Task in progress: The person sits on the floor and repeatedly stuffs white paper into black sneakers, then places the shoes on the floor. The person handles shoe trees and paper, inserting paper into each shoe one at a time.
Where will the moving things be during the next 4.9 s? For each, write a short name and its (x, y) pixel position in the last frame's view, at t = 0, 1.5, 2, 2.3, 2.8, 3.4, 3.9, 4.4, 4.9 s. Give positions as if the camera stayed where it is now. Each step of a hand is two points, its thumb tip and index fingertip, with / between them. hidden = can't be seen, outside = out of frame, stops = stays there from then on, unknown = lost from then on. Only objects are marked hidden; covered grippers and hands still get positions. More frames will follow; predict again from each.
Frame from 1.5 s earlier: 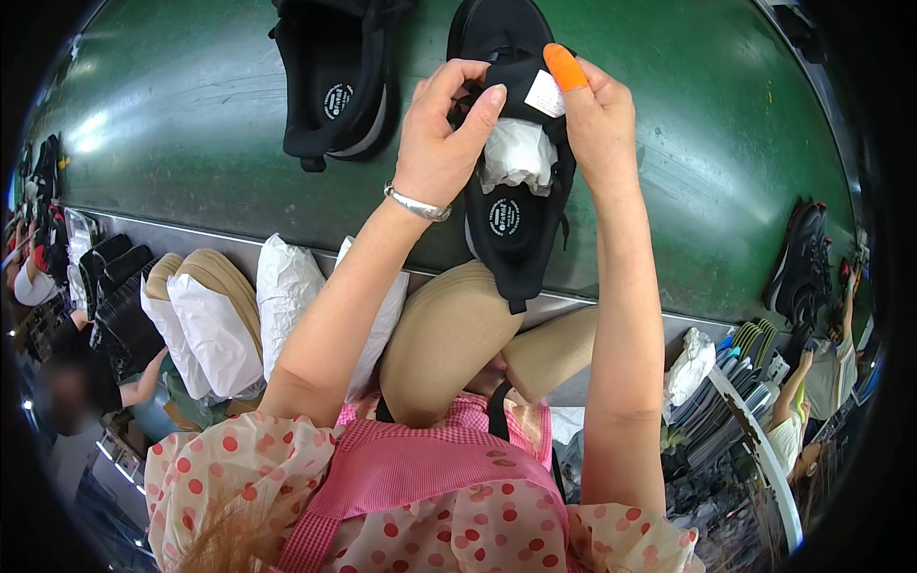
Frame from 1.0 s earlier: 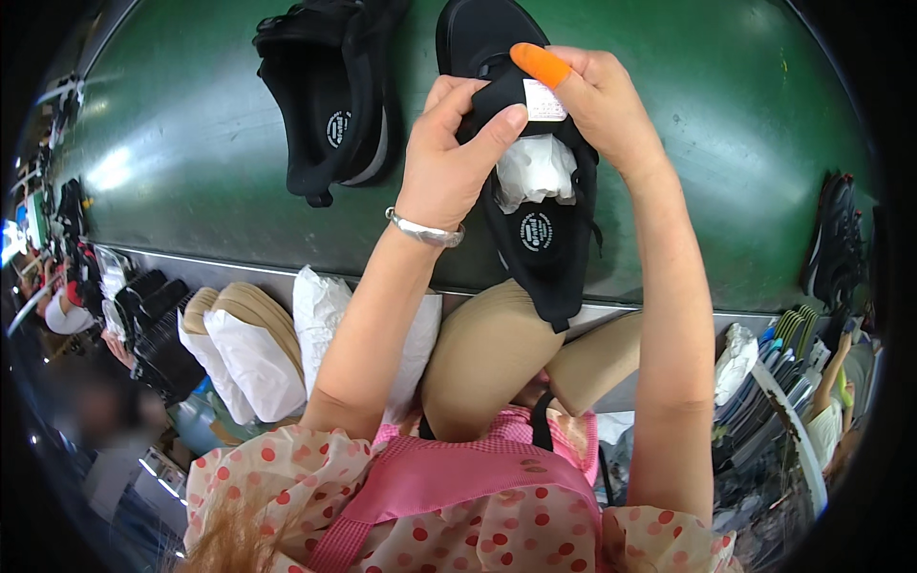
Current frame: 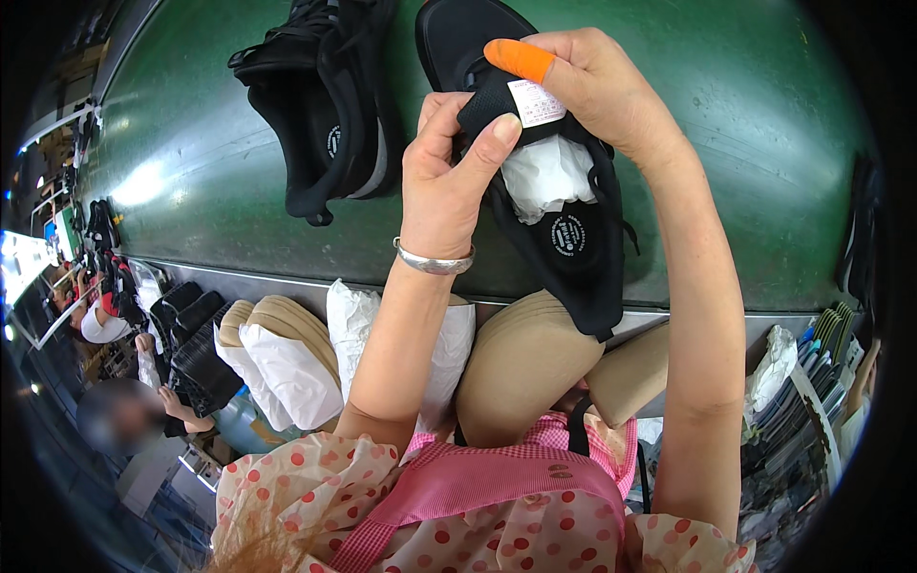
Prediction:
black sneaker: (539, 165) (499, 171) (705, 158) (666, 127) (632, 104) (712, 159) (732, 172) stops
black sneaker: (319, 103) (319, 103) (319, 103) (319, 103) (319, 103) (319, 103) (251, 126) (301, 131) (526, 134)
stack of tan cardboard shoe inserts: (629, 374) (629, 374) (629, 374) (629, 374) (629, 374) (629, 374) (629, 374) (658, 368) (693, 375)
left hand: (516, 124)/(503, 109) (477, 181)/(416, 81) (635, 156)/(637, 43) (607, 131)/(598, 42) (583, 144)/(545, 87) (347, 108)/(294, 79) (318, 130)/(278, 99) (310, 101)/(291, 83) (582, 261)/(552, 197)
right hand: (503, 60)/(502, 73) (511, 187)/(524, 90) (658, 168)/(698, 130) (632, 152)/(667, 116) (617, 153)/(661, 115) (694, 159)/(713, 134) (737, 357)/(756, 326) (615, 405)/(634, 375) (612, 382)/(624, 351)

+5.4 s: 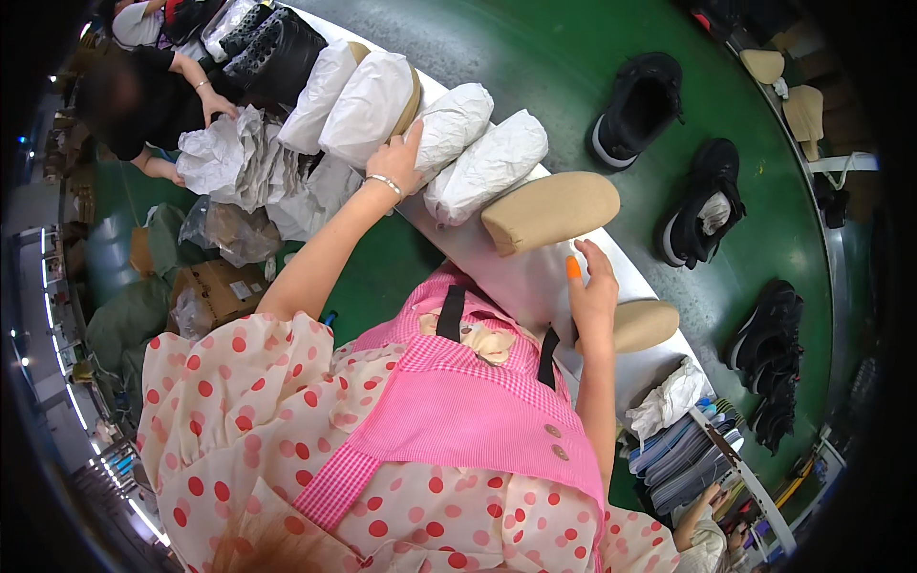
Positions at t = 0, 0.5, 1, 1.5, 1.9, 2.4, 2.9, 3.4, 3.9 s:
black sneaker: (638, 109) (638, 109) (638, 109) (638, 109) (634, 87) (622, 73) (617, 65) (611, 68) (608, 56)
paper-wrapped shoe insert: (447, 129) (574, 183) (577, 207) (631, 183) (641, 121) (623, 79) (616, 69) (613, 80) (607, 62)
left hand: (420, 178)/(410, 126) (564, 234)/(558, 171) (560, 170)/(580, 161) (596, 115)/(591, 98) (627, 83)/(649, 76) (613, 73)/(632, 71) (604, 65)/(628, 56) (591, 92)/(616, 52) (588, 80)/(578, 31)
right hand: (578, 265)/(582, 242) (568, 224)/(565, 198) (613, 271)/(610, 244) (605, 234)/(661, 233) (636, 164)/(679, 169) (605, 93)/(640, 94) (605, 97)/(636, 91) (608, 104)/(634, 101) (602, 86)/(629, 91)

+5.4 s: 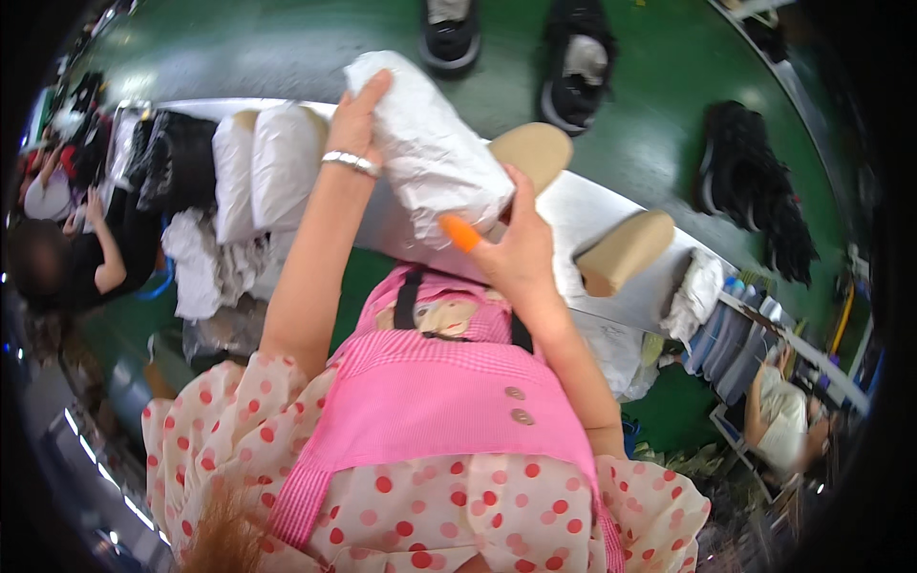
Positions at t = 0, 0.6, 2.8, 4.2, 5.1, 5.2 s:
black sneaker: (728, 160) (728, 160) (613, 77) (603, 87) stops
paper-wrapped shoe insert: (427, 148) (617, 185) (643, 151) (607, 107) (603, 101) (602, 97)
left hand: (388, 75)/(386, 70) (528, 74)/(526, 70) (598, 70)/(610, 69) (592, 130)/(601, 73) (581, 122)/(565, 68) (578, 114)/(563, 68)
right hand: (447, 223)/(505, 168) (602, 254)/(650, 246) (630, 195)/(674, 198) (595, 136)/(627, 120) (590, 128)/(623, 116) (593, 119)/(621, 113)

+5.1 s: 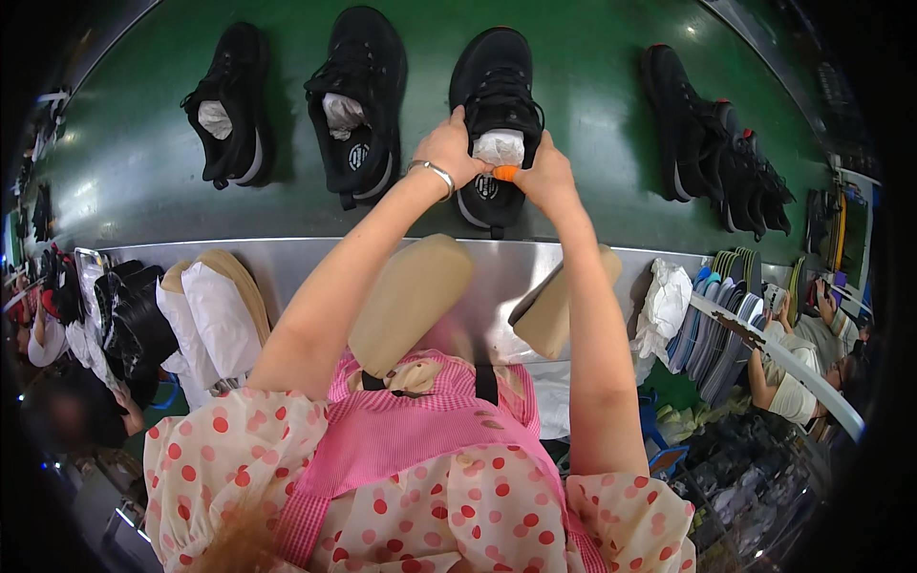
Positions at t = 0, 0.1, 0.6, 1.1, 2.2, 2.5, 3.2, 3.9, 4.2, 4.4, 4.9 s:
black sneaker: (496, 129) (493, 127) (488, 114) (481, 114) (348, 148) stops
paper-wrapped shoe insert: (499, 148) (497, 140) (488, 126) (477, 125) (331, 169) stops
stack of tan cardboard shoe inserts: (559, 305) (559, 305) (559, 305) (559, 305) (556, 305) (522, 364) (532, 429) (520, 420) (522, 439) (555, 349) (489, 339)
stack of tan cardboard shoe inserts: hidden hidden hidden hidden hidden hidden hidden hidden (475, 314) (455, 312) (439, 317)
left hand: (487, 167)/(455, 106) (483, 157)/(452, 107) (469, 136)/(446, 101) (467, 138)/(447, 109) (361, 214)/(368, 183) (518, 270)/(522, 272) (536, 332)/(544, 331) (532, 323)/(535, 325) (476, 232)/(493, 245) (497, 226)/(472, 230) (453, 259)/(454, 219)
right hand: (498, 173)/(538, 139) (501, 158)/(533, 138) (496, 138)/(526, 122) (494, 135)/(521, 130) (532, 325)/(584, 311) (497, 391)/(558, 338) (546, 389)/(600, 363) (533, 394)/(584, 374) (525, 416)/(568, 405) (584, 330)/(608, 301) (621, 298)/(656, 278)

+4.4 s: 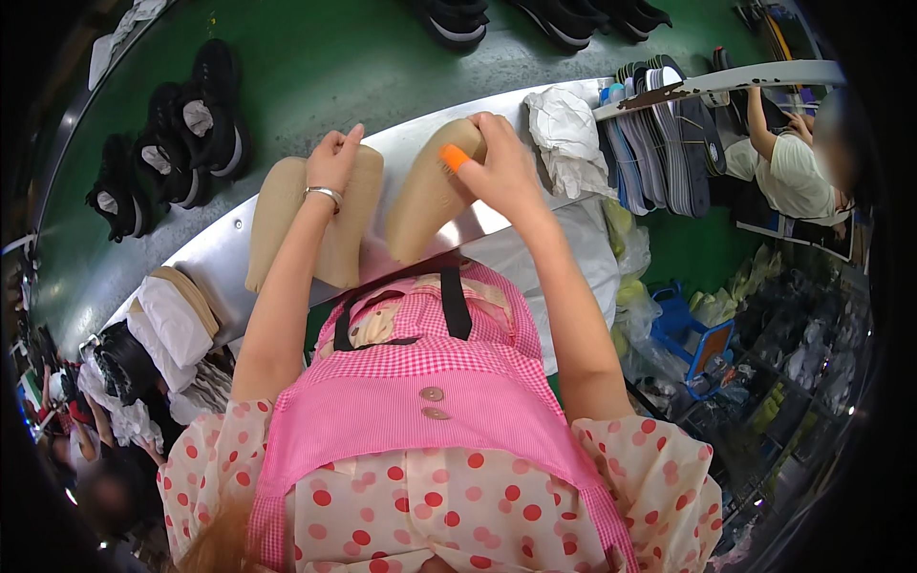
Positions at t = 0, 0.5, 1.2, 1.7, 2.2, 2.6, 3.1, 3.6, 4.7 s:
crumpled white paper sheet: (567, 142) (564, 133) (398, 137) (377, 157) (390, 185) (471, 118) (476, 122) (485, 132) (536, 108)
left hand: (359, 131)/(349, 150) (336, 176)/(318, 141) (449, 118)/(454, 102) (278, 198)/(283, 188) (246, 200)/(254, 196) (391, 153)/(406, 156) (336, 209)/(338, 186) (442, 103)/(434, 63) (415, 27)/(423, 28)
right hand: (451, 158)/(467, 126) (521, 143)/(540, 105) (413, 87)/(411, 67) (518, 59)/(511, 54) (587, 103)/(578, 104) (559, 139)/(529, 159) (547, 127)/(543, 140) (531, 174)/(528, 168) (625, 153)/(632, 161)

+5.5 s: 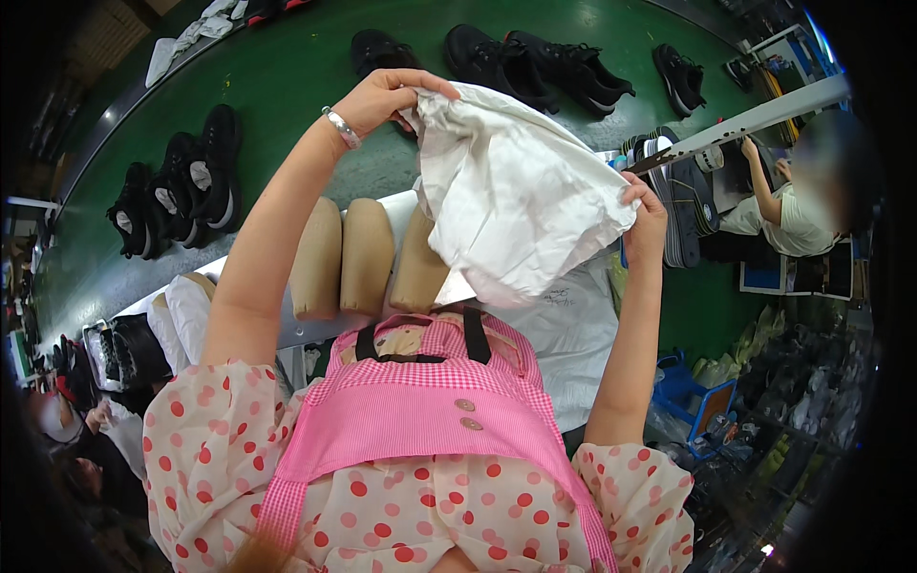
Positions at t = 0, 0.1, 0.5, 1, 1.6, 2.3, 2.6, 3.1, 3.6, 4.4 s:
crumpled white paper sheet: (519, 193) (517, 174) (495, 162) (526, 205) (508, 227) (504, 224) (503, 224) (501, 222) (515, 235) (515, 235)
left hand: (416, 96)/(452, 86) (422, 93)/(454, 80) (468, 113)/(502, 66) (524, 161)/(489, 179) (507, 165)/(502, 165) (499, 179)/(515, 153) (542, 168)/(518, 170) (501, 130)/(494, 132) (519, 232)/(550, 212) (469, 284)/(468, 269)
right hand: (623, 194)/(623, 200) (626, 188)/(627, 194) (638, 194)/(656, 150) (557, 219)/(551, 207) (552, 250)/(550, 249) (551, 253)/(552, 257) (550, 252)/(552, 257) (549, 257)/(549, 261) (563, 266)/(564, 268) (573, 264)/(576, 269)

